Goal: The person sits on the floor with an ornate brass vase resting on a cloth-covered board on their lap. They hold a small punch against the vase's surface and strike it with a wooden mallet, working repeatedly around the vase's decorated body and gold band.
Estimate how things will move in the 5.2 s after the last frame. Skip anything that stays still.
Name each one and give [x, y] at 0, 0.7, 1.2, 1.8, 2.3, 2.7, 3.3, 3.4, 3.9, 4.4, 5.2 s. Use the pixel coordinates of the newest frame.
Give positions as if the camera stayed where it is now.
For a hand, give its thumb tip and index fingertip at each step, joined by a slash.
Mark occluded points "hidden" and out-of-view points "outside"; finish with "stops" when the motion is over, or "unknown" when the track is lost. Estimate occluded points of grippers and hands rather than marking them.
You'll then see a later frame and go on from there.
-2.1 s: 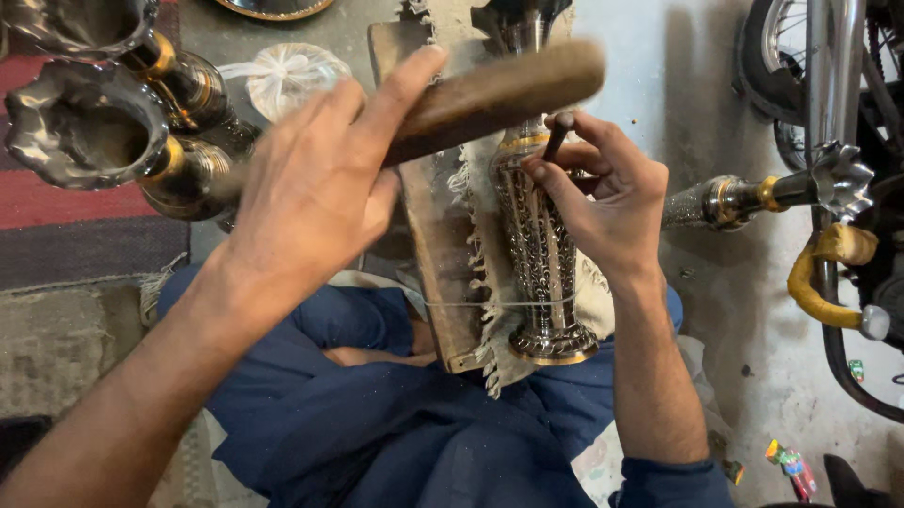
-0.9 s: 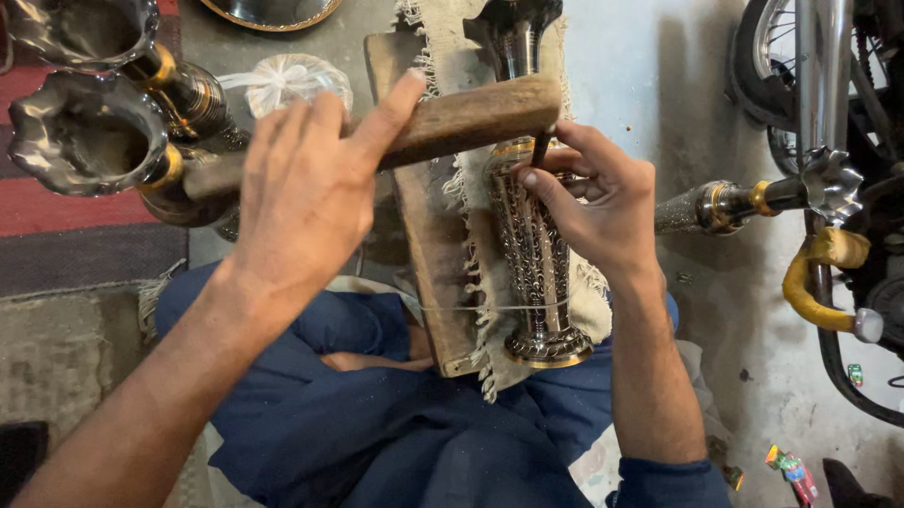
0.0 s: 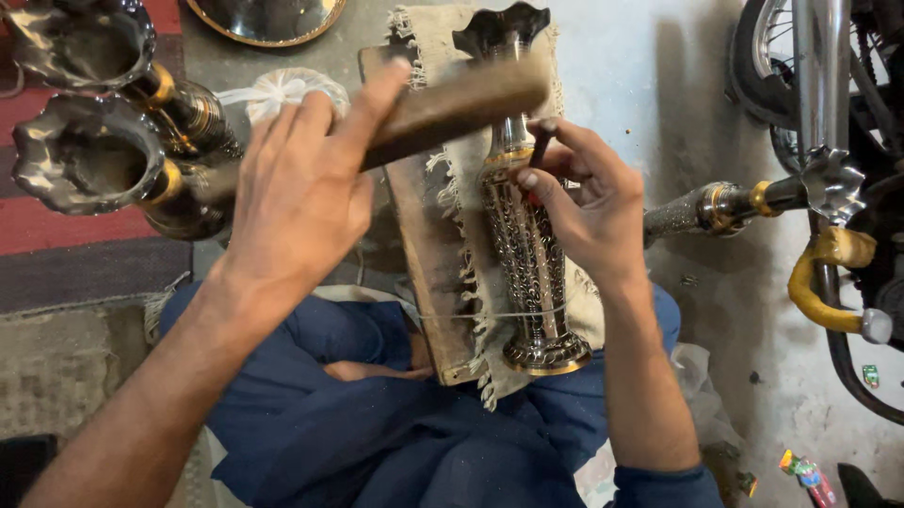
wooden stick mallet: [370, 135] [376, 149] [411, 159] [343, 81] [428, 101] [481, 76] [456, 82] [390, 94] [395, 74] [458, 65] [396, 192]
small metal punch: [538, 152] [611, 149] [560, 180] [569, 170] [563, 174] [559, 176] [559, 171] [555, 174] [559, 169] [558, 169] [553, 181]
left hand: [360, 171]/[397, 65] [361, 210]/[361, 119] [392, 209]/[409, 125] [384, 99]/[465, 28] [390, 143]/[459, 42] [415, 140]/[503, 10] [402, 126]/[488, 19] [403, 131]/[485, 21] [407, 107]/[485, 16] [399, 111]/[481, 7] [437, 243]/[424, 173]
right hand: [526, 174]/[536, 123] [582, 159]/[607, 116] [546, 192]/[569, 148] [549, 184]/[584, 140] [546, 187]/[575, 142] [540, 191]/[575, 147] [541, 188]/[571, 142] [540, 188]/[569, 145] [538, 189]/[563, 143] [538, 188]/[563, 140] [541, 197]/[565, 145]

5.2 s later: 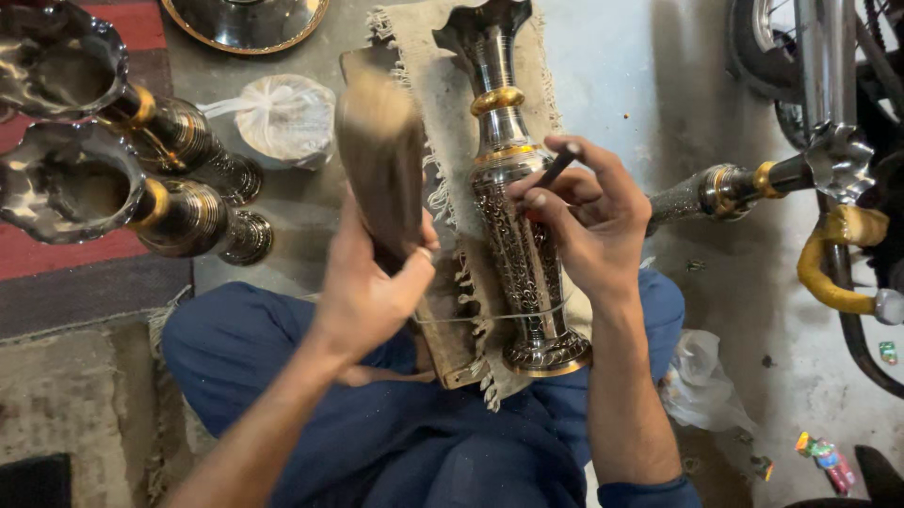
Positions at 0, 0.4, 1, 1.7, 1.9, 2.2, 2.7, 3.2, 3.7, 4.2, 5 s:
wooden stick mallet: [387, 198] [405, 187] [357, 164] [380, 153] [367, 156] [407, 131] [369, 156] [360, 138] [358, 135] [349, 226] [339, 326]
small metal punch: [548, 175] [546, 174] [547, 174] [551, 172] [551, 172] [550, 171] [546, 174] [544, 172] [545, 171] [651, 171] [553, 148]
left hand: [432, 246]/[414, 176] [406, 238]/[392, 166] [367, 175]/[417, 83] [370, 187]/[403, 80] [368, 184]/[403, 83] [363, 172]/[419, 75] [369, 162]/[418, 66] [356, 142]/[427, 60] [374, 140]/[452, 52] [336, 266]/[351, 180] [519, 365]/[569, 331]
right hand: [537, 192]/[558, 138] [537, 192]/[557, 145] [537, 189]/[564, 138] [537, 190]/[562, 140] [539, 189]/[561, 141] [537, 191]/[559, 144] [537, 191]/[553, 140] [534, 192]/[545, 142] [535, 186]/[554, 141] [644, 175]/[668, 145] [550, 167]/[542, 129]

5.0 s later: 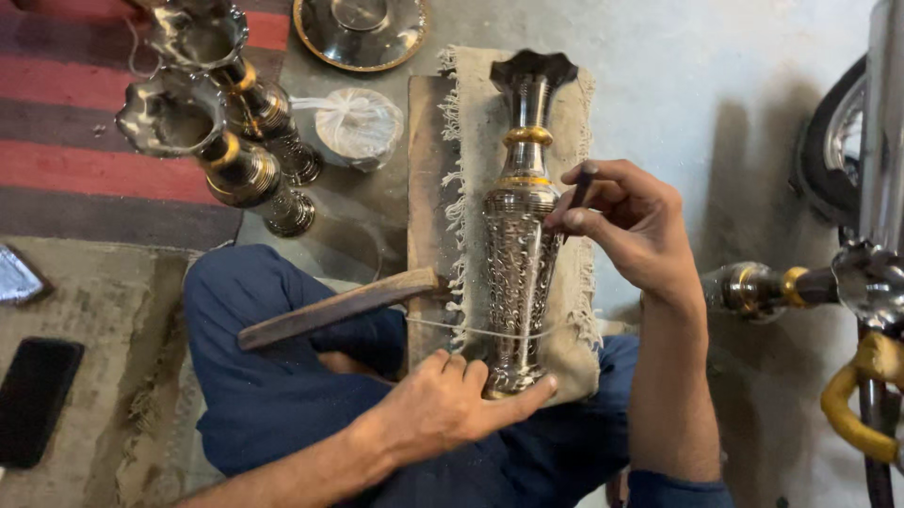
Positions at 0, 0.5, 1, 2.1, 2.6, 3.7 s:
wooden stick mallet: [339, 308] [349, 305] [377, 240] [399, 172] [386, 162] [404, 166]
small metal punch: [576, 199] [532, 200] [525, 201] [528, 202] [528, 204] [530, 210]
left hand: [494, 400]/[551, 380] [347, 332]/[355, 258] [377, 279]/[370, 212] [371, 214]/[410, 131] [367, 219]/[414, 144] [385, 209]/[412, 121]
right hand: [570, 216]/[570, 180] [528, 219]/[525, 170] [524, 226]/[519, 174] [526, 228]/[525, 178] [530, 229]/[525, 178] [529, 235]/[521, 199]

